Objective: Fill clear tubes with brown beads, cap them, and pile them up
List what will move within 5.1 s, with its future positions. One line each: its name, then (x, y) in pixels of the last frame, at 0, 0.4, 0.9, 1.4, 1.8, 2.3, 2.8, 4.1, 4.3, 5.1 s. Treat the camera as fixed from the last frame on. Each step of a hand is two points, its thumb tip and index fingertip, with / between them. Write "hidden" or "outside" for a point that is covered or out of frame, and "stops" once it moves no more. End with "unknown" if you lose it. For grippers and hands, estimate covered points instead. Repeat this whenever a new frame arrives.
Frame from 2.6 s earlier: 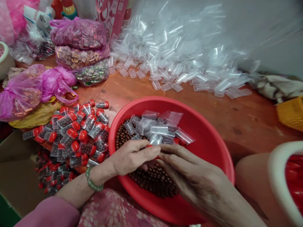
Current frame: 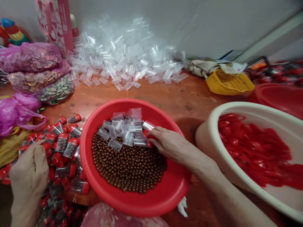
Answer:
clear bead tube with red cap: (70, 158) (40, 153) stops
clear plastic tube: hidden hidden hidden (140, 148) (142, 163) (133, 163) (120, 162) (116, 156) (115, 155) (108, 150)
red plastic cap: hidden hidden hidden hidden hidden hidden (139, 138) (146, 133) (143, 136) (125, 157)
right hand: (152, 136)/(150, 140) (148, 136)/(147, 136) (149, 130)/(149, 126) (142, 155)/(136, 146) (146, 163)/(140, 160) (126, 171)/(118, 165) (123, 171)/(115, 160) (153, 145)/(147, 142) unknown

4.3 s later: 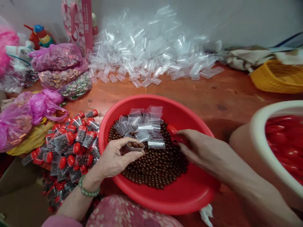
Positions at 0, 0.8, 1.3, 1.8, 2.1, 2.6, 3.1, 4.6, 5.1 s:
clear plastic tube: (134, 147) (127, 141) (129, 146) (131, 152) (134, 149) (141, 162) (137, 157) (130, 158) (130, 156)
red plastic cap: (162, 133) (144, 151) (150, 146) (140, 150) (157, 140) (159, 142) (146, 153) (132, 146) (132, 144)
left hand: (145, 154)/(144, 149) (141, 147)/(138, 137) (142, 149)/(140, 148) (140, 158)/(146, 157) (146, 160)/(147, 152) (149, 167)/(158, 159) (152, 165)/(161, 164) (131, 141)/(141, 147) (125, 134)/(144, 145)

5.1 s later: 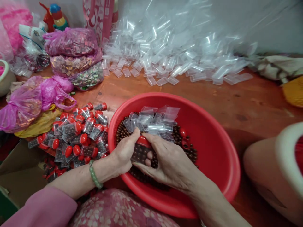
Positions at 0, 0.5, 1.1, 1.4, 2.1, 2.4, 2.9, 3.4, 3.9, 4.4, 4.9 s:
clear plastic tube: (141, 153) (171, 144) (143, 148) (141, 151) hidden hidden hidden hidden hidden hidden hidden
red plastic cap: (143, 141) (183, 133) (145, 136) (142, 140) hidden hidden hidden hidden hidden hidden hidden
clear plastic tube: hidden hidden hidden hidden hidden hidden hidden hidden (156, 147) (165, 159) hidden
left hand: (137, 130)/(157, 144) (133, 124)/(158, 144) (137, 125)/(160, 143) (140, 131)/(148, 142) (61, 130)/(56, 123) (111, 120)/(112, 113) (136, 122)/(139, 124) (134, 124)/(135, 125) (157, 153)/(150, 155) (146, 147)/(152, 143) (133, 138)/(148, 130)
right hand: (136, 160)/(138, 137) (153, 148)/(167, 124) (138, 152)/(142, 130) (138, 154)/(139, 134) (138, 156)/(133, 145) (168, 134)/(160, 135) (167, 122)/(169, 122) (155, 132)/(153, 127) (162, 158)/(155, 143) (164, 169)/(158, 159) (147, 158)/(141, 160)

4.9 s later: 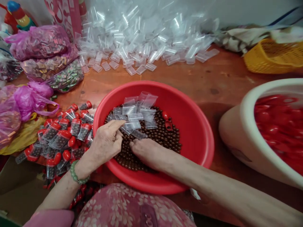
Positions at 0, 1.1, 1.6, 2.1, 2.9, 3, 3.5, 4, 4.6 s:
clear plastic tube: hidden (145, 148) (130, 141) (130, 138) (123, 142) (124, 142) (125, 141) (126, 142) (129, 147)
red plastic cap: (165, 115) (165, 115) (165, 115) (162, 116) (150, 138) (150, 141) (145, 148) (139, 148) (157, 134)
left hand: (116, 133)/(129, 122) (145, 156)/(149, 134) (138, 149)/(142, 144) (136, 144)/(138, 136) (140, 144)/(136, 140) (140, 143)/(136, 140) (143, 145)/(137, 140) (140, 141)/(137, 141) (147, 154)/(144, 147)
right hand: (136, 148)/(131, 151) (153, 165)/(135, 136) (171, 121)/(165, 116) (166, 123)/(166, 119) (155, 141)/(161, 129) (154, 145)/(157, 135) (150, 150)/(142, 132) (140, 155)/(135, 142) (158, 142)/(153, 126)

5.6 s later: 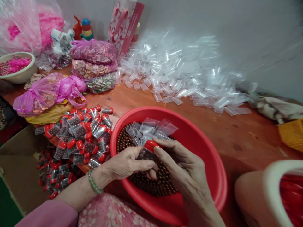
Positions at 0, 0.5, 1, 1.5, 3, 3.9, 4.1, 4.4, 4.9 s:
clear plastic tube: (147, 156) (144, 156) (144, 158) (150, 152) (149, 149) (135, 139) (96, 127) hidden hidden
red plastic cap: (151, 146) (148, 143) (147, 146) (152, 140) (153, 137) (135, 126) (99, 122) hidden hidden
left hand: (158, 164)/(156, 166) (144, 140)/(155, 159) (144, 133)/(155, 158) (143, 128)/(162, 150) (149, 126)/(165, 146) (126, 118)/(146, 129) (99, 120)/(105, 122) (77, 121)/(67, 112) (139, 130)/(141, 126)
right hand: (156, 149)/(151, 144) (135, 162)/(145, 138) (137, 161)/(145, 139) (143, 157)/(155, 134) (142, 154)/(153, 129) (146, 152)/(155, 125) (150, 154)/(149, 136) (152, 150)/(149, 139) (147, 145)/(145, 136)

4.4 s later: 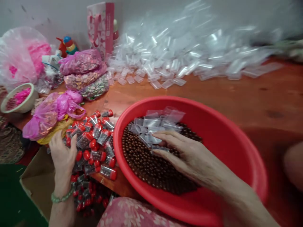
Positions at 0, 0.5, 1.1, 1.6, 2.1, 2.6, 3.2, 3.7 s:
clear plastic tube: hidden hidden hidden (194, 140) (176, 161) (165, 176) (171, 167) (153, 153)
left hand: (78, 135)/(68, 129) (137, 131)/(139, 125) (153, 143)/(152, 143) (153, 142)/(151, 142) (149, 136)/(148, 137) (157, 184)/(155, 169) (162, 166)/(175, 161) (153, 157)/(160, 150)
right hand: (157, 148)/(152, 137) (155, 141)/(151, 132) (161, 136)/(156, 133) (187, 145)/(186, 135) (171, 167)/(172, 162) (155, 173)/(168, 175) (159, 155)/(160, 162) (165, 162)/(163, 159)

